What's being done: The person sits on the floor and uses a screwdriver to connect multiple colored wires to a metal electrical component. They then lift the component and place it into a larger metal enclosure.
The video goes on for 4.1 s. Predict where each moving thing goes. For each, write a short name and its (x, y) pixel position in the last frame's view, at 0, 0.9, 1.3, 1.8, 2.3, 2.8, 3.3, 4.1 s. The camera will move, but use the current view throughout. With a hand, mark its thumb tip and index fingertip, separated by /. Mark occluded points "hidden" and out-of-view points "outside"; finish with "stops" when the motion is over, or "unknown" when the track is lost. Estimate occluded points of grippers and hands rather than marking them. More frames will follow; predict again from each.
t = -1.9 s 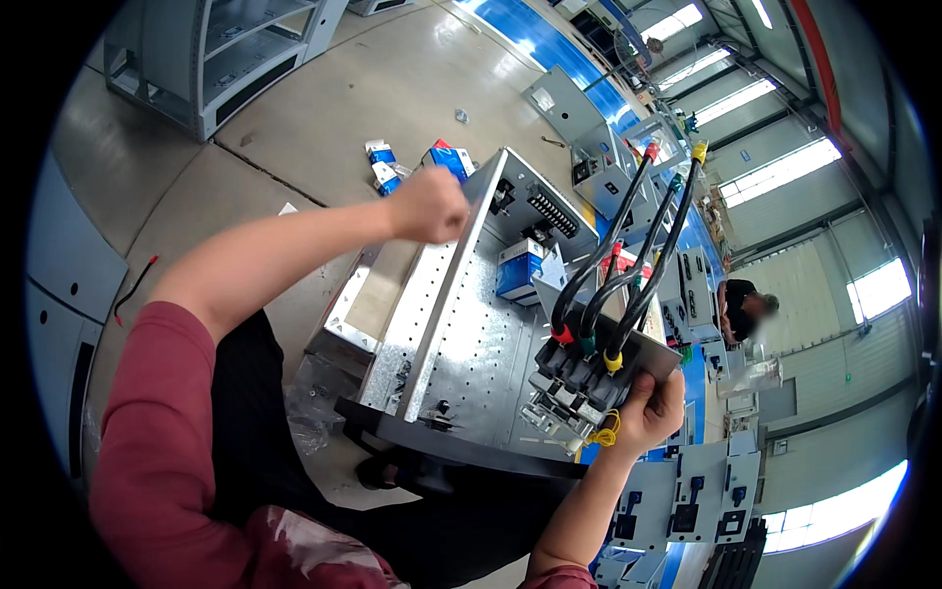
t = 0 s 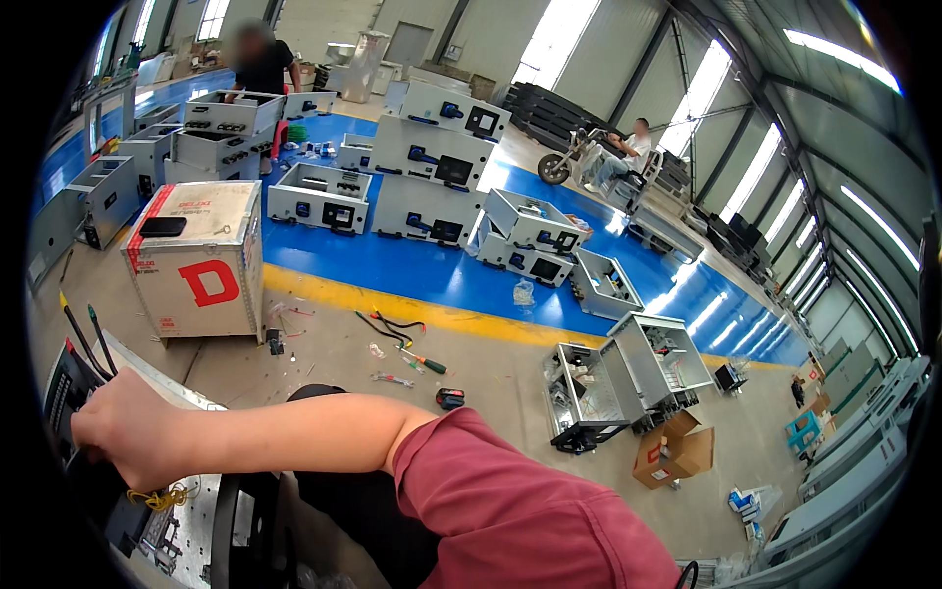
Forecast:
black circuit breaker on metal plate with cables: (115, 489) (110, 502) (111, 490) (117, 507) (132, 480) (127, 491) (126, 494) (135, 481)
blue and white cardboard box: hidden hidden hidden (101, 407) (104, 398) (100, 401) (75, 428) hidden
right hand: (110, 455)/(106, 448) (110, 462)/(103, 456) (112, 457)/(102, 449) (110, 444)/(93, 446) (114, 420)/(105, 422) (111, 428)/(104, 431) (114, 436)/(104, 439) (119, 421)/(112, 426)

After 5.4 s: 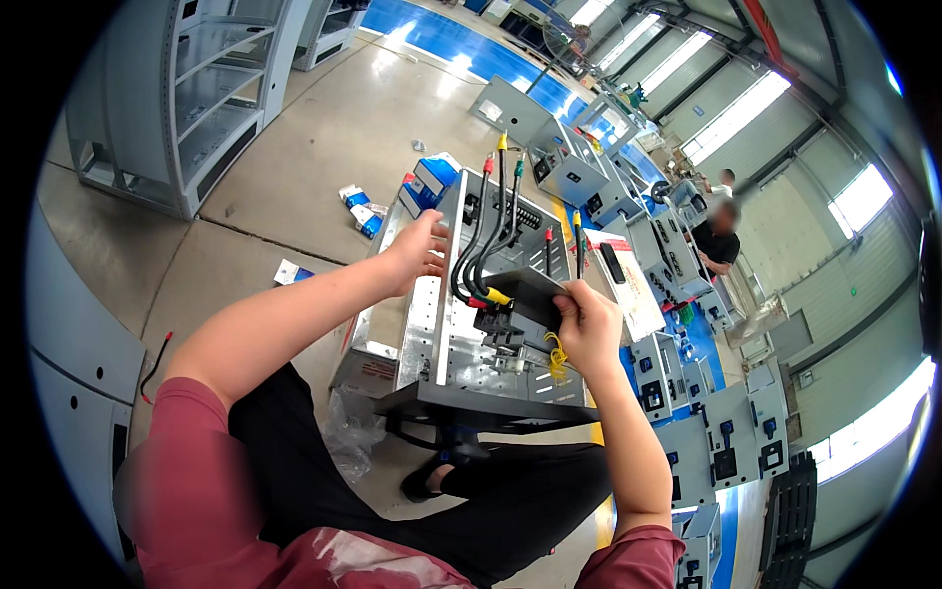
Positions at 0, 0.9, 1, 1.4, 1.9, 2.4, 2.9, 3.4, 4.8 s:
black circuit breaker on metal plate with cables: (520, 312) (519, 288) (523, 286) (514, 302) (470, 326) (467, 336) (465, 339) (465, 349) (441, 340)
left hand: (440, 215)/(452, 235) (459, 216)/(494, 261) (457, 219)/(497, 266) (458, 239)/(487, 273) (440, 265)/(444, 268) (436, 286)/(440, 253) (425, 292)/(438, 243) (429, 297)/(436, 248) (449, 253)/(445, 261)
right hand: (563, 299)/(564, 295) (560, 275)/(556, 266) (563, 273)/(559, 263) (545, 285)/(539, 272) (501, 325)/(491, 309) (496, 331)/(495, 322) (519, 344)/(515, 335) (523, 351)/(515, 340) (531, 313)/(536, 302)

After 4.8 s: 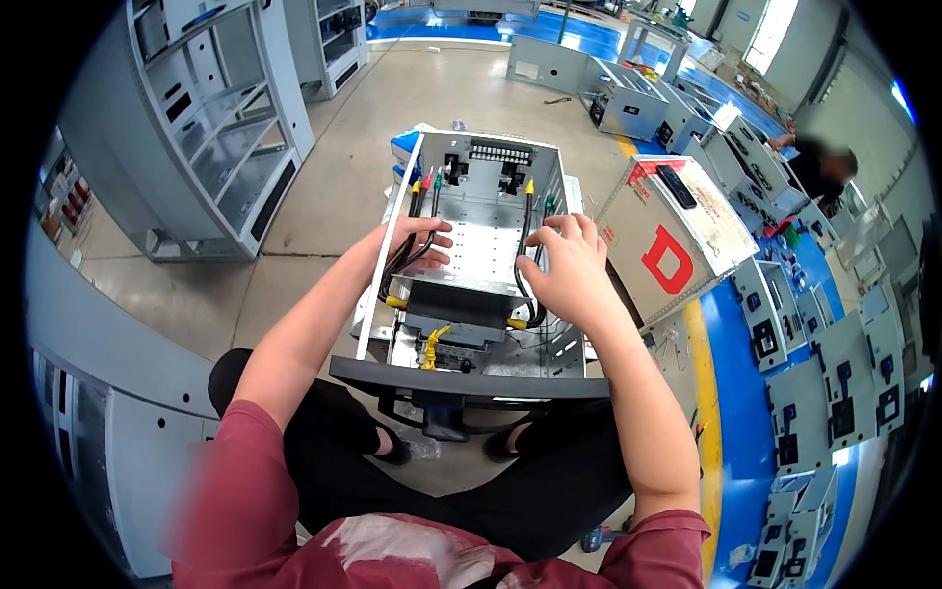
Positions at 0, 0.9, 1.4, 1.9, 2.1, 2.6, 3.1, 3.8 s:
black circuit breaker on metal plate with cables: (458, 312) (470, 326) (479, 302) (480, 304) (478, 303) (475, 310) (473, 313) (467, 311)
left hand: (441, 220)/(447, 230) (431, 218)/(436, 244) (416, 259)/(427, 256) (432, 234)/(432, 232) (438, 206)/(439, 209) (438, 207)/(443, 211) stops
right hand: (529, 263)/(537, 248) (528, 263)/(529, 246) (547, 285)/(534, 278) (537, 282)/(538, 278) (533, 282)/(536, 278) (532, 287)/(536, 283) (538, 293)/(535, 283) (534, 304)/(532, 287)

